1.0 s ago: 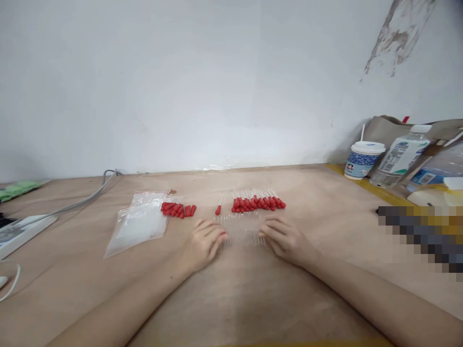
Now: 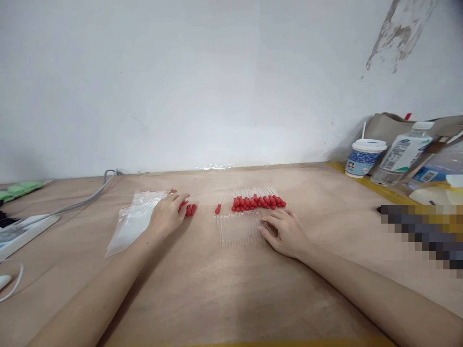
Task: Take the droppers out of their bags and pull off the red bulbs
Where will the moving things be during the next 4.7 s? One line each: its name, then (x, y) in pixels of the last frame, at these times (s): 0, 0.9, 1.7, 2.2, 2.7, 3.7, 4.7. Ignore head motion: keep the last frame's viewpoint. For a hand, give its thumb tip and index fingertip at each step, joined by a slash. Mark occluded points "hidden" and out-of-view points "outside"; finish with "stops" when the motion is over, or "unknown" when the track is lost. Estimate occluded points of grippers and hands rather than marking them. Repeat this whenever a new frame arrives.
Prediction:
red rubber bulb: (218, 209) hidden (232, 238) (237, 238) (237, 243) (204, 206) (178, 205)
clear glass dropper tube: (221, 198) hidden (248, 237) (246, 236) (245, 242) (265, 212) (268, 228)
left hand: (185, 203)/(189, 198) (225, 206)/(214, 209) (234, 240)/(232, 238) (241, 241)/(245, 233) (239, 244)/(244, 239) (203, 209)/(206, 206) (192, 201)/(187, 201)
right hand: (263, 227)/(262, 224) (265, 221)/(263, 221) (253, 240)/(246, 227) (249, 239)/(243, 233) (250, 245)/(243, 241) (271, 216)/(265, 210) (262, 225)/(263, 211)

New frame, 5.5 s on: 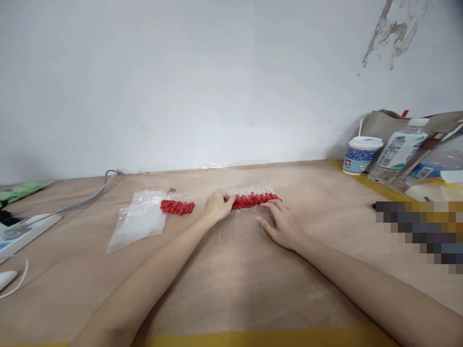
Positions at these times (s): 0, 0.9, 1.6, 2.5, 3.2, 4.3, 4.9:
red rubber bulb: (233, 203) (229, 229) (235, 233) (234, 240) (235, 244) (178, 196) hidden
clear glass dropper tube: hidden (245, 229) (243, 232) (241, 240) (244, 244) (265, 219) hidden
left hand: (234, 195)/(229, 207) (223, 231)/(222, 228) (235, 237)/(241, 227) (234, 242)/(239, 238) (238, 247)/(240, 243) (180, 199)/(176, 194) (192, 198)/(191, 198)
right hand: (261, 218)/(260, 207) (250, 233)/(245, 223) (246, 235)/(241, 231) (245, 243)/(241, 239) (255, 247)/(244, 241) (269, 221)/(265, 219) (269, 210)/(269, 219)

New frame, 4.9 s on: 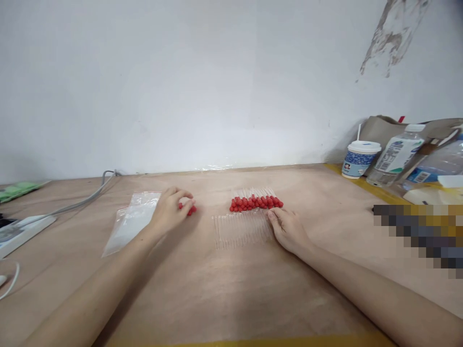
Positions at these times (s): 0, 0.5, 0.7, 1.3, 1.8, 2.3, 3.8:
red rubber bulb: hidden (235, 202) (233, 200) (230, 230) (234, 236) (236, 238) (236, 246)
clear glass dropper tube: hidden hidden hidden (247, 232) (244, 236) (243, 237) (246, 246)
left hand: (192, 200)/(191, 200) (245, 203)/(237, 203) (239, 199)/(234, 204) (221, 231)/(224, 229) (237, 242)/(242, 230) (238, 241)/(244, 234) (237, 248)/(237, 250)
right hand: (271, 213)/(270, 222) (270, 213)/(270, 222) (269, 214)/(267, 220) (257, 237)/(250, 215) (250, 238)/(244, 234) (248, 239)/(240, 234) (259, 249)/(248, 244)

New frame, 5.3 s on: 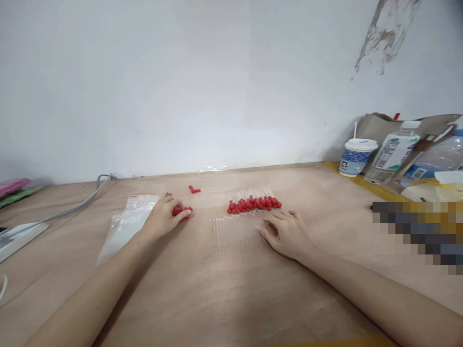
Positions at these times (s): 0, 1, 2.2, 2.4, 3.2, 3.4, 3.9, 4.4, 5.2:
red rubber bulb: (196, 191) hidden (229, 247) (230, 247) (233, 253) (232, 254) (216, 238) (170, 201) hidden
clear glass dropper tube: hidden hidden (244, 245) (242, 244) (241, 251) (242, 252) (267, 218) (271, 225) hidden
left hand: (190, 210)/(183, 212) (203, 190)/(202, 185) (230, 251)/(234, 243) (237, 254)/(240, 241) (233, 255)/(239, 252) (231, 255)/(238, 252) (214, 240)/(219, 234) (170, 205)/(167, 195) (171, 186)/(167, 186)
right hand: (261, 226)/(265, 224) (279, 206)/(274, 205) (248, 246)/(242, 240) (249, 246)/(242, 243) (248, 253)/(246, 253) (249, 253)/(247, 252) (275, 223)/(269, 220) (275, 225)/(270, 222) (270, 226)/(269, 222)

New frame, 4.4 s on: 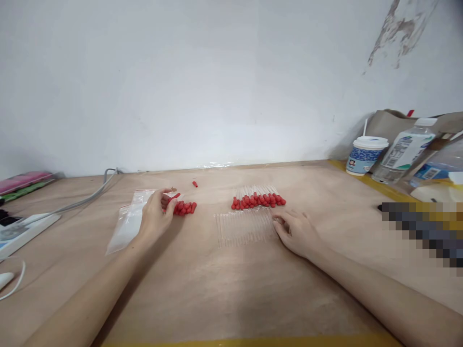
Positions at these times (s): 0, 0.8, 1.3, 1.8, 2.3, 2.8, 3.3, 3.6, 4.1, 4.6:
red rubber bulb: hidden hidden hidden (235, 202) (235, 202) (235, 202) (228, 216) (223, 226) (234, 239) (239, 245)
clear glass dropper tube: hidden hidden hidden hidden hidden hidden (230, 191) (238, 221) (247, 239) (246, 244)
left hand: (175, 199)/(173, 189) (176, 181)/(173, 181) (202, 181)/(199, 179) (183, 193)/(184, 186) (187, 202)/(184, 198) (228, 198)/(223, 201) (228, 196)/(225, 204) (222, 227)/(219, 229) (236, 245)/(239, 233) (240, 249)/(246, 242)
right hand: (279, 222)/(274, 218) (275, 222)/(273, 219) (275, 222)/(271, 215) (275, 222)/(272, 217) (276, 223)/(272, 218) (276, 220)/(272, 216) (279, 215)/(274, 214) (272, 226)/(269, 208) (253, 240)/(247, 237) (253, 246)/(247, 247)

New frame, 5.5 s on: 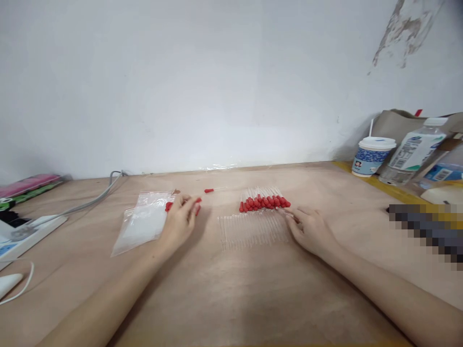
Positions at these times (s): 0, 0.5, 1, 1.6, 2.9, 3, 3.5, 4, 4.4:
red rubber bulb: (198, 200) (180, 198) hidden hidden hidden hidden hidden hidden hidden
clear glass dropper tube: (284, 213) (283, 223) hidden hidden hidden hidden hidden hidden hidden
red rubber bulb: (209, 191) (209, 191) (209, 191) hidden (239, 257) (240, 260) (232, 253) (188, 226) (169, 214)
clear glass dropper tube: (221, 189) (221, 189) (221, 189) (234, 196) (248, 256) (249, 259) (256, 247) (290, 215) (288, 224)
left hand: (196, 205)/(200, 199) (184, 201)/(179, 198) (195, 195)/(194, 195) (227, 198)/(225, 201) (241, 257)/(246, 257) (240, 258)/(245, 259) (231, 250)/(233, 249) (174, 222)/(173, 220) (181, 217)/(169, 220)
right hand: (290, 216)/(284, 211) (287, 222)/(280, 220) (281, 223)/(281, 222) (286, 217)/(283, 212) (256, 254)/(251, 254) (256, 255)/(251, 255) (272, 244)/(264, 243) (298, 219)/(292, 214) (293, 223)/(287, 219)

